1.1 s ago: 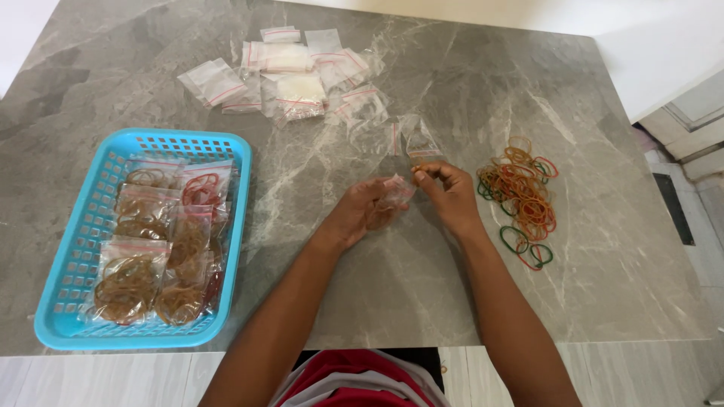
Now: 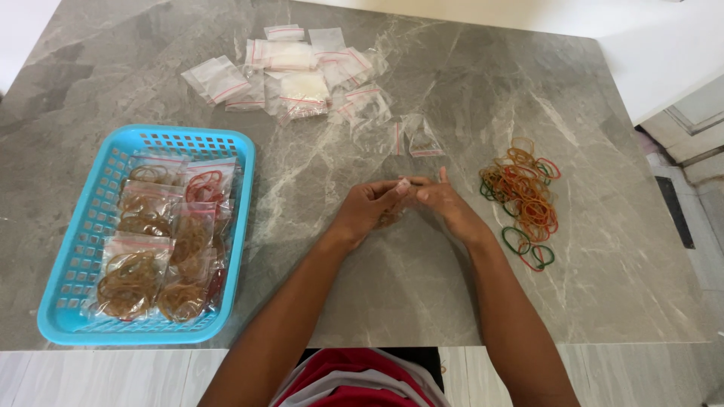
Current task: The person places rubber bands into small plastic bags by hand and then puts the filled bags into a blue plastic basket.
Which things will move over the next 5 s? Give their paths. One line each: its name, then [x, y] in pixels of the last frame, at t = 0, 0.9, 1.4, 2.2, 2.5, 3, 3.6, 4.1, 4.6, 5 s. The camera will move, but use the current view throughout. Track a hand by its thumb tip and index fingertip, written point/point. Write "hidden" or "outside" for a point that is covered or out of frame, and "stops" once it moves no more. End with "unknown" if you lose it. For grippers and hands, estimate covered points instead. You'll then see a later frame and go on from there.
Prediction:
small clear zip bag of brown rubber bands: [391, 203] [392, 201] [401, 199] [442, 210] [445, 209] [445, 208] [442, 208] [441, 203] [404, 188] [371, 196]
small bunch of tan rubber bands: hidden hidden hidden hidden hidden hidden hidden [526, 156] [459, 174] [402, 178]
left hand: [405, 183]/[407, 181] [401, 179]/[409, 186] [391, 166]/[413, 174] [441, 182]/[459, 187] [444, 181]/[463, 186] [446, 179]/[464, 186] [447, 191]/[458, 181] [448, 185]/[456, 176] [406, 165]/[418, 158] [368, 173]/[387, 166]
right hand: [410, 189]/[398, 203] [414, 183]/[395, 198] [465, 160]/[449, 164] [515, 186]/[507, 175] [504, 185]/[505, 178] [522, 174]/[521, 169] [515, 181]/[514, 168] [526, 168]/[533, 155] [471, 166]/[472, 157] [405, 177]/[407, 164]

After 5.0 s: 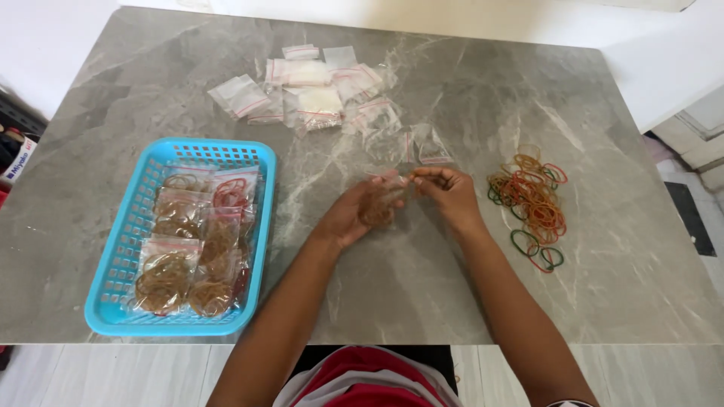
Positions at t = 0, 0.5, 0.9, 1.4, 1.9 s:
small bunch of tan rubber bands: [412, 183] [419, 189] [418, 191] [424, 207] [414, 210]
left hand: [380, 178]/[397, 172] [389, 185]/[406, 179] [394, 189]/[410, 187] [378, 178]/[393, 176] [388, 187]/[406, 184]
right hand: [414, 181]/[415, 170] [423, 185]/[424, 175] [417, 186]/[418, 176] [420, 192]/[412, 178] [404, 217]/[400, 214]

